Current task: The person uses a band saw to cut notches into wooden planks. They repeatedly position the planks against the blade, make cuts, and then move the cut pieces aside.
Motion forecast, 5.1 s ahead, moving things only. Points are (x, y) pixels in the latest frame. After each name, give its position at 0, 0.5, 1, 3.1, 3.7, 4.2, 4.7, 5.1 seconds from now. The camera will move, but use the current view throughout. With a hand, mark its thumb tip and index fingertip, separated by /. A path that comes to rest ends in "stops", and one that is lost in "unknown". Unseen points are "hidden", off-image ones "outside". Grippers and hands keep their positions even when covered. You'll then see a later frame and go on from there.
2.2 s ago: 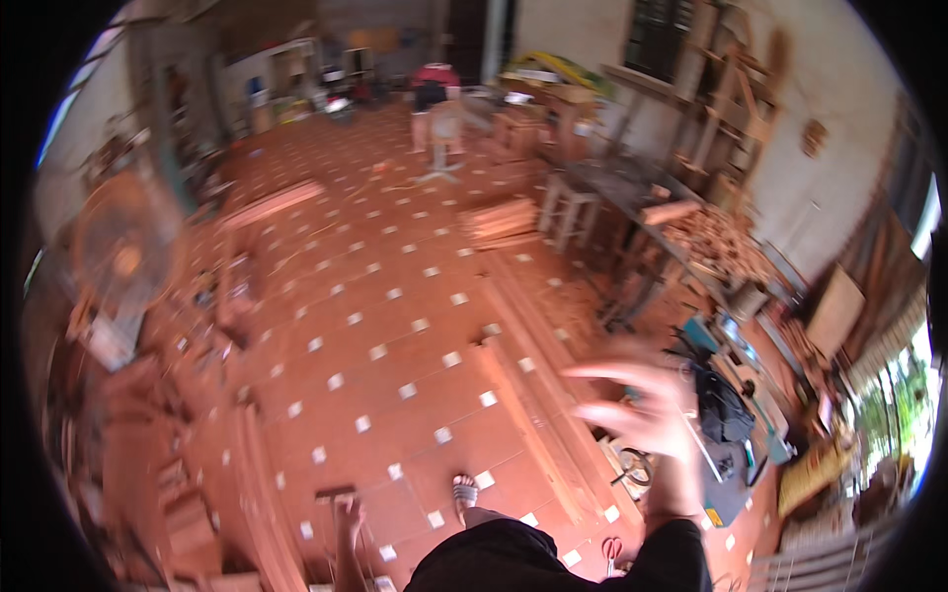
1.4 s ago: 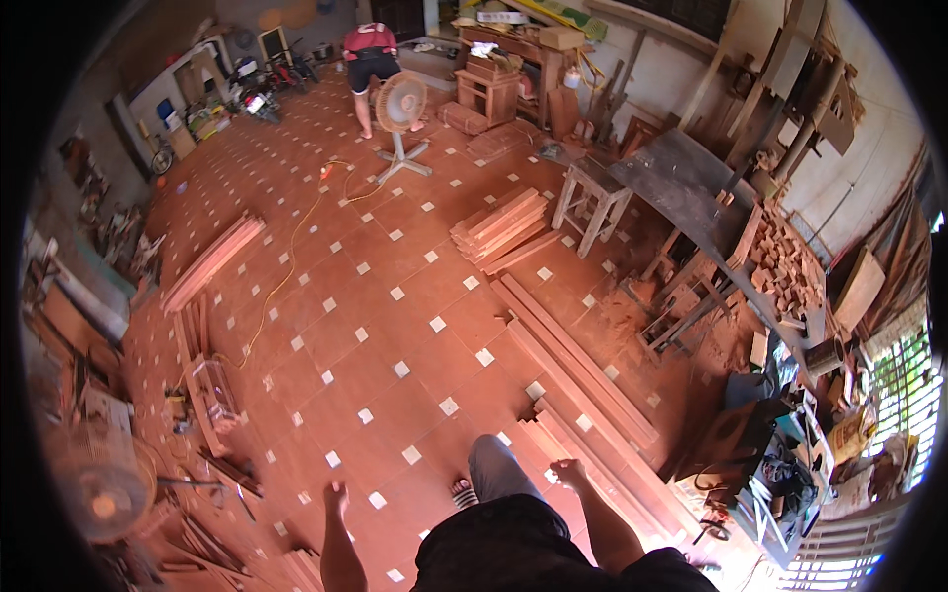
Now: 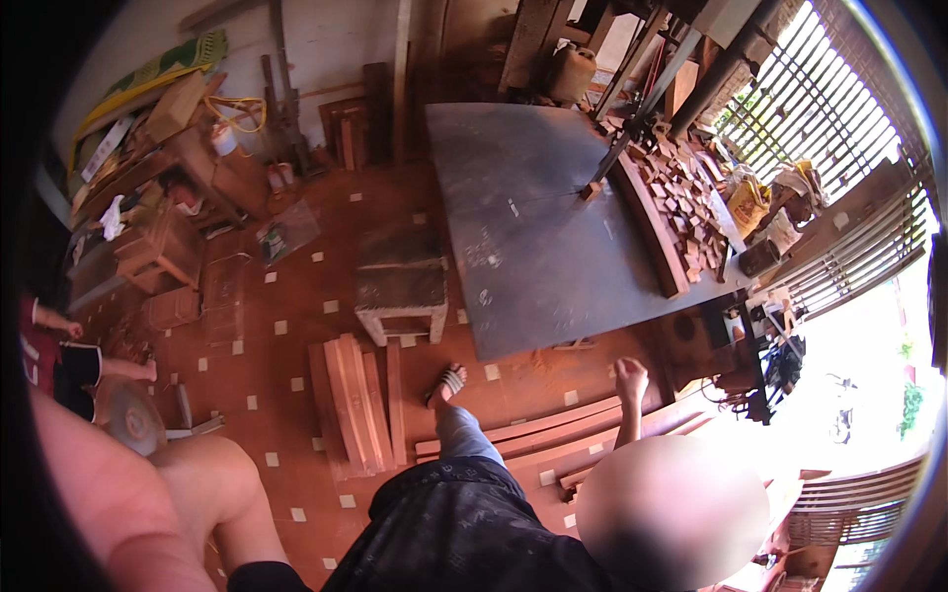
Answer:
reddish wooden plank with slotted ends: (652, 222) (651, 215) (645, 224) (523, 229) (525, 235) (531, 213) (547, 203) (544, 210)
right hand: (621, 358)/(625, 358) (661, 282)/(686, 277) (637, 266)/(659, 272) (522, 319)/(558, 322) (516, 292)/(555, 299) (539, 284)/(560, 295) (571, 282)/(591, 293) (596, 325)/(610, 331)

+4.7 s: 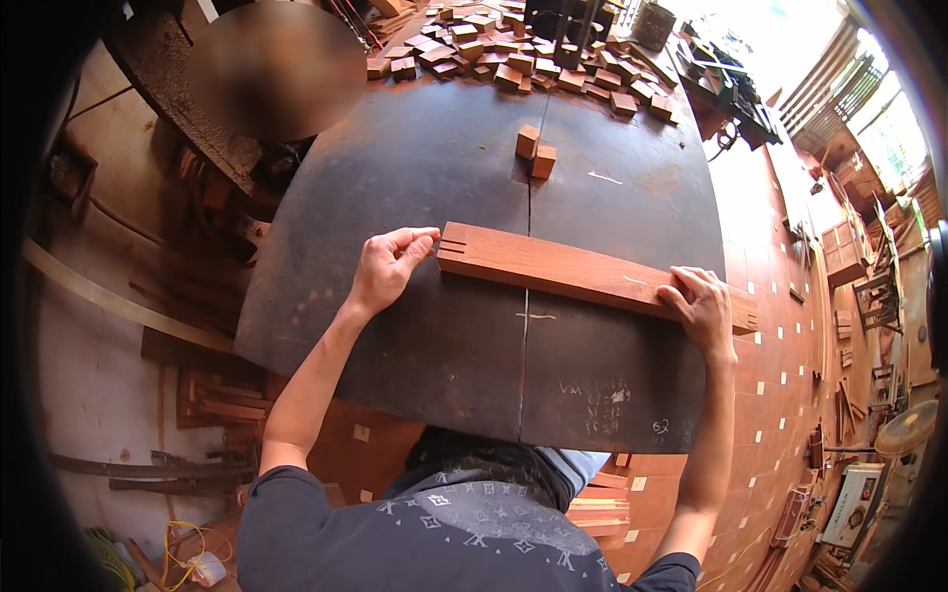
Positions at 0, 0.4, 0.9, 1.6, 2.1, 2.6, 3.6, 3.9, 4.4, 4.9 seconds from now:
reddish wooden plank with slotted ends: (595, 275) (587, 279) (601, 278) (624, 224) (630, 206) (628, 203) stops
left hand: (426, 238)/(433, 234) (407, 261)/(409, 245) (429, 262)/(433, 245) (485, 220)/(483, 217) (504, 207)/(504, 201) (508, 200)/(510, 191) stops
right hand: (663, 289)/(679, 269) (732, 299)/(741, 286) (711, 319)/(727, 306) (615, 251)/(651, 214) (628, 234)/(660, 200) (628, 232)/(661, 198) (623, 228)/(656, 192) stops

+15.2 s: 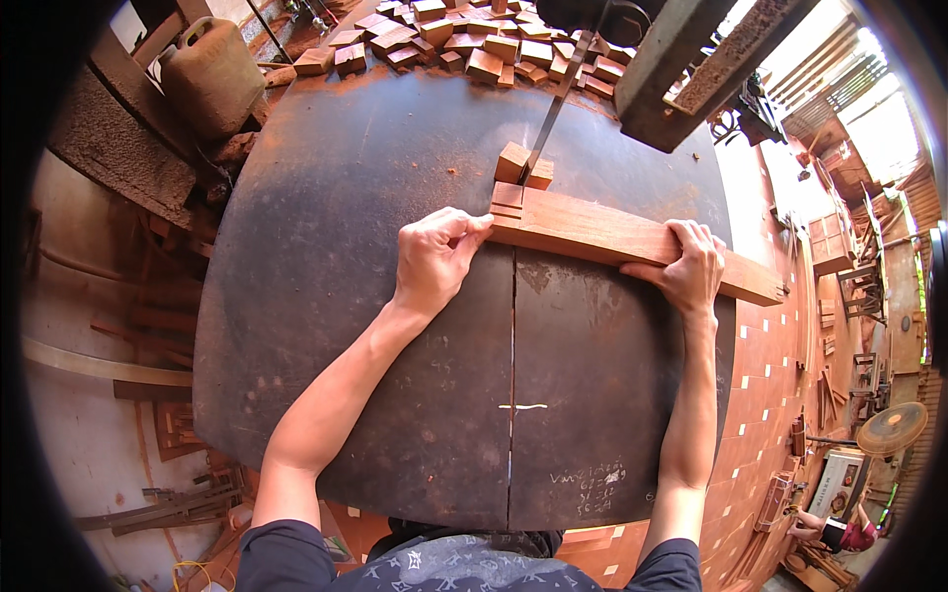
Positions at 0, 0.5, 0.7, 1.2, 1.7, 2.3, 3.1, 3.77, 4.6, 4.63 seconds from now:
reddish wooden plank with slotted ends: (637, 240) (637, 233) (637, 231) (637, 229) (639, 228) (648, 235) (657, 232) stops
left hand: (485, 226)/(480, 226) (486, 217)/(483, 216) (487, 215)/(482, 214) (488, 212)/(483, 213) (491, 210)/(488, 207) (495, 223)/(491, 223) (644, 243)/(638, 191) stops
right hand: (622, 267)/(669, 230) (621, 261)/(669, 225) (621, 259)/(669, 223) (622, 256)/(669, 220) (623, 254)/(668, 220) (625, 256)/(668, 220) (640, 250)/(680, 217) stops

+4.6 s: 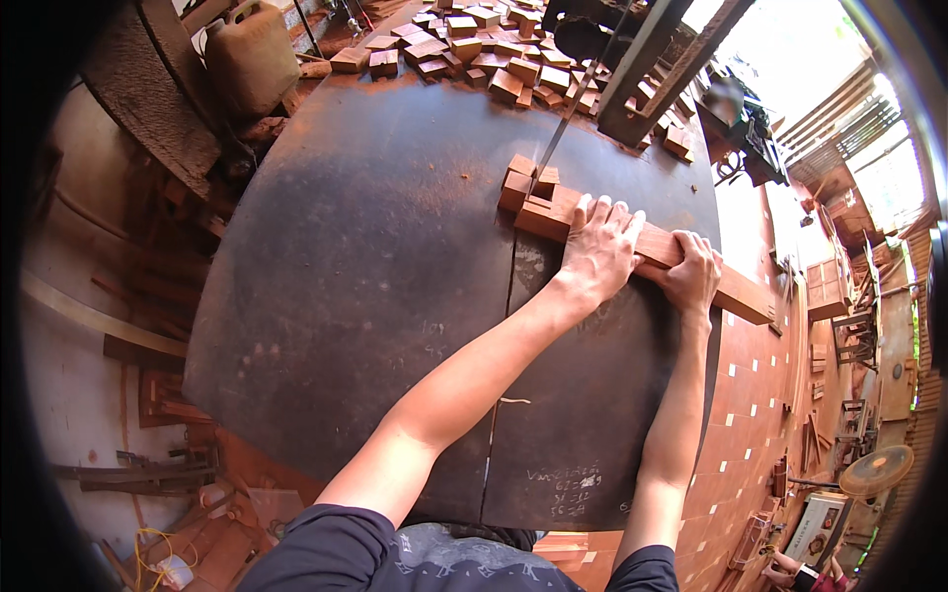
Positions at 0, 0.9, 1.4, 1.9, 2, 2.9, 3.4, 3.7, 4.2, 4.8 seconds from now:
reddish wooden plank with slotted ends: (650, 249) (581, 336) (406, 284) (389, 265) (378, 251) (374, 196) (380, 187) stops
left hand: (637, 255)/(636, 208) (531, 359)/(524, 301) (368, 310)/(372, 243) (375, 289)/(367, 243) (363, 273)/(356, 228) (346, 210)/(340, 170) (350, 201)/(345, 159) stops
right hand: (634, 261)/(673, 236) (646, 359)/(706, 322) (593, 351)/(600, 348) (570, 333)/(573, 329) (558, 320)/(561, 316) (528, 265)/(532, 262) (530, 258)/(534, 253) stops

